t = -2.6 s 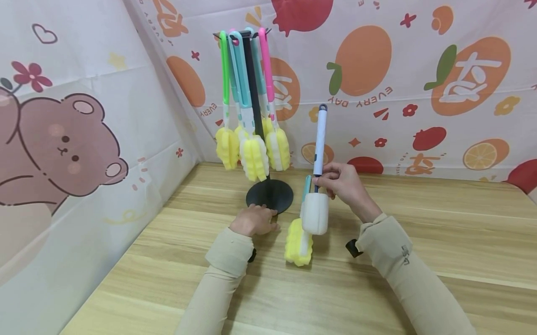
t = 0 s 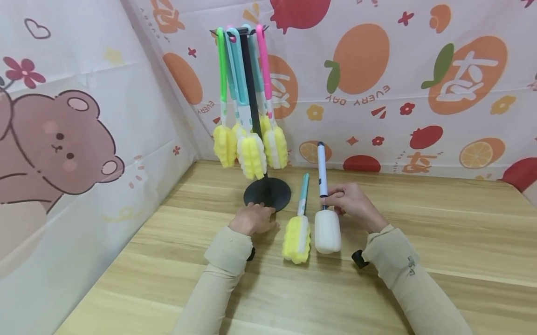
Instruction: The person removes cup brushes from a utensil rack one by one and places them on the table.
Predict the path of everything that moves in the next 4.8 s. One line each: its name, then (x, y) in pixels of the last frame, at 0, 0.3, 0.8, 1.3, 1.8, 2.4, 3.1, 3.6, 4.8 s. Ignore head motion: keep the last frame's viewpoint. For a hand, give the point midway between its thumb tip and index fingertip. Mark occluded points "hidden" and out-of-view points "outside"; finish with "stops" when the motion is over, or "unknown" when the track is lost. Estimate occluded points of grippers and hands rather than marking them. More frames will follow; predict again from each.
white sponge cup brush with pale blue handle: (325, 204) (325, 206) (324, 210) (324, 215) (324, 217) (315, 223) (310, 225) stops
right hand: (309, 200) (310, 202) (309, 208) (308, 213) (308, 217) (305, 219) (301, 220) (303, 218) (303, 192)

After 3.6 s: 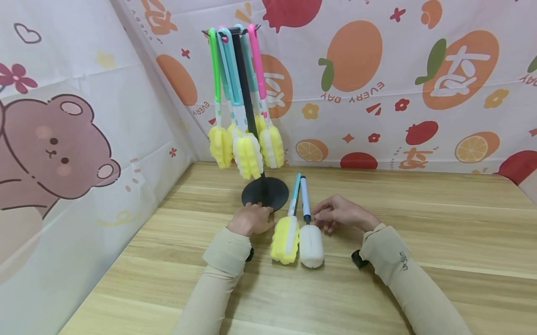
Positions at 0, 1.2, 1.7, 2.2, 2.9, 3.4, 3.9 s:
right hand: (301, 217) (300, 190) (297, 183) (293, 170) (289, 160) (284, 148) (281, 137)

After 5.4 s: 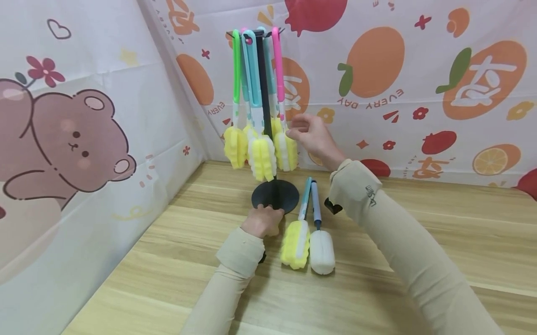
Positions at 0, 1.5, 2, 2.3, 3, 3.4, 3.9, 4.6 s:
yellow sponge cup brush with pink handle: (282, 106) (288, 111) (293, 106) (296, 106) (302, 118) (307, 123) (313, 130) (320, 140)
right hand: (274, 124) (273, 127) (278, 121) (280, 123) (285, 132) (290, 136) (295, 142) (300, 151)

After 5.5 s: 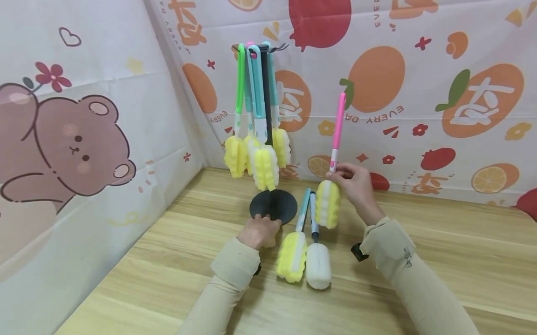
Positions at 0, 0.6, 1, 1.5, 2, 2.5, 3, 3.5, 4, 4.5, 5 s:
yellow sponge cup brush with pink handle: (333, 166) (343, 177) (346, 183) (345, 189) (345, 197) (343, 208) (341, 219) (338, 228) (336, 235) stops
right hand: (316, 172) (327, 183) (329, 188) (329, 192) (328, 198) (325, 210) (325, 221) (323, 230) (320, 237) stops

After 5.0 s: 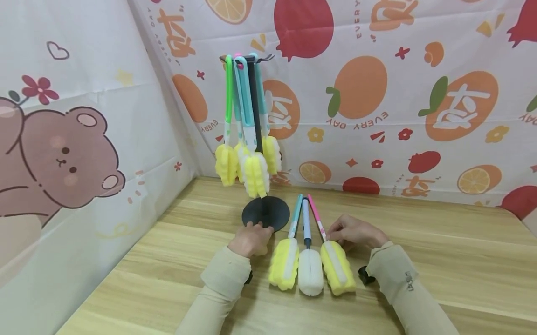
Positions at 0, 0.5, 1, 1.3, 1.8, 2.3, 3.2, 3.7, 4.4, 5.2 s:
right hand: (314, 242) (312, 243) (314, 241) (313, 225) (312, 212) (310, 205) (302, 193) (297, 187) (291, 177) (283, 169)

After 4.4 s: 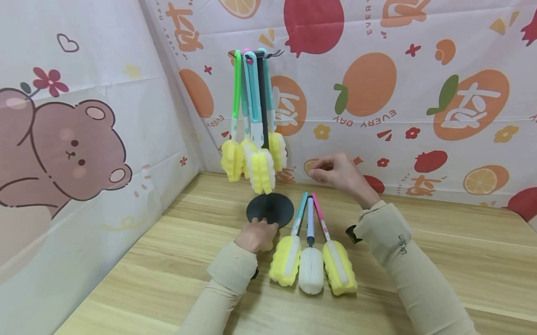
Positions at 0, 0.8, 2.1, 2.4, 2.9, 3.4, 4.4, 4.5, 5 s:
right hand: (297, 174) (289, 166) (267, 154) (262, 152) (252, 145) (247, 143) (241, 148) stops

